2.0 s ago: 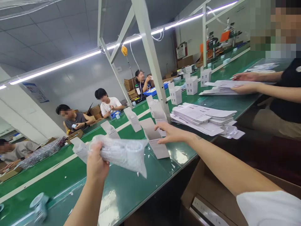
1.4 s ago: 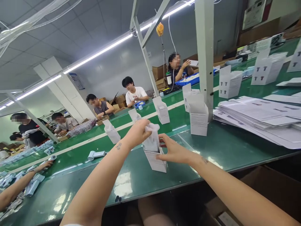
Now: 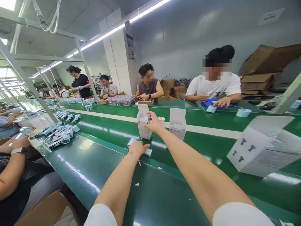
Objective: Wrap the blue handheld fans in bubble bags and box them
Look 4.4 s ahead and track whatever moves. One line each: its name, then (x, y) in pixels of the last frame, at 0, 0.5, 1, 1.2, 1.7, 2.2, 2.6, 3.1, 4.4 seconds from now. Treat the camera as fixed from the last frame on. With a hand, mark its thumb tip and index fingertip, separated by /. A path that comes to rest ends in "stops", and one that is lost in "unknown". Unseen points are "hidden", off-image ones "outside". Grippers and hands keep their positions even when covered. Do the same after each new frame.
bubble-wrapped blue fan: (145, 118) (138, 126) (128, 137) (128, 137) (128, 137) hidden hidden hidden hidden
blue handheld fan: (140, 147) (115, 162) hidden hidden hidden hidden hidden hidden hidden
clear bubble bag: hidden hidden hidden hidden outside outside (138, 190) (159, 196) (188, 190)
left hand: (150, 144)/(145, 148) (132, 149)/(132, 148) outside outside outside outside (135, 225)/(142, 223) (165, 225)/outside (186, 161)/(190, 161)
right hand: (144, 126)/(146, 114) (139, 134)/(138, 138) outside outside outside outside outside outside (207, 165)/(211, 163)

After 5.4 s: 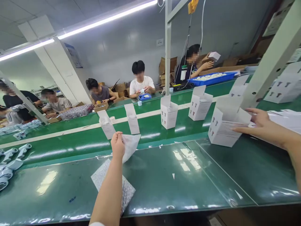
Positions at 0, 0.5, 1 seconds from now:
blue handheld fan: (128, 144) (134, 135) (133, 137)
clear bubble bag: (129, 145) (131, 134) (131, 135)
white product box: (190, 137) (189, 129) (154, 171)
left hand: (122, 132)/(122, 134) (117, 113)/(119, 115) (117, 112)/(115, 113)

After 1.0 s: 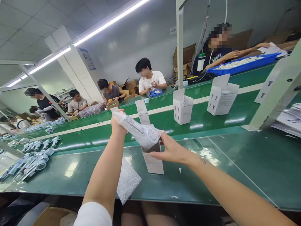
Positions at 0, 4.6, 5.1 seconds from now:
right hand: (152, 153)/(153, 136) outside outside

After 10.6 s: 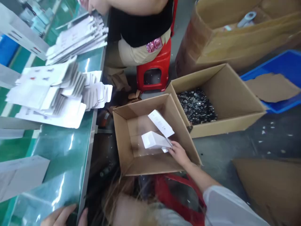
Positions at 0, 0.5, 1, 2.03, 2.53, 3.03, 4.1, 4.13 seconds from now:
white product box: (151, 141) (130, 185) hidden outside stops
white product box: (161, 123) hidden hidden outside hidden hidden hidden hidden
white product box: (163, 143) hidden hidden hidden hidden outside outside outside

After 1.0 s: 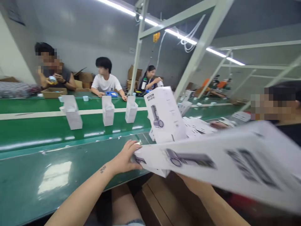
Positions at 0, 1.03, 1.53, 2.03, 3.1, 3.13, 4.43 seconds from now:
white product box: (151, 160) (101, 161) stops
white product box: hidden (118, 142) (136, 131) (150, 130) (151, 124) (151, 123) (152, 127)
white product box: hidden (157, 145) (187, 132) (175, 118) (181, 129) (180, 129) (174, 126)
left hand: (141, 168)/(142, 148) (126, 161)/(136, 142) (132, 130)/(134, 133) (140, 121)/(143, 122) (145, 108)/(145, 110) (146, 108)/(145, 111) (112, 115)/(111, 115)

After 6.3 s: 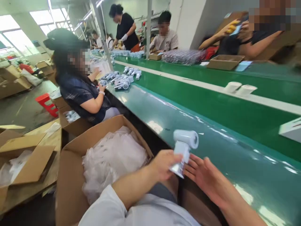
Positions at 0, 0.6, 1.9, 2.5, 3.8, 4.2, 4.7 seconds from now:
blue handheld fan: (182, 149) (176, 179) (160, 183) (164, 181) hidden hidden hidden
clear bubble bag: hidden (136, 161) (145, 149) (156, 151) hidden hidden hidden
left hand: (182, 154)/(183, 159) (137, 175)/(137, 169) (147, 164)/(151, 164) (146, 167)/(151, 167) unknown
right hand: (191, 156)/(176, 156) (169, 171)/(169, 166) (151, 173)/(153, 167) (159, 169)/(163, 167) unknown

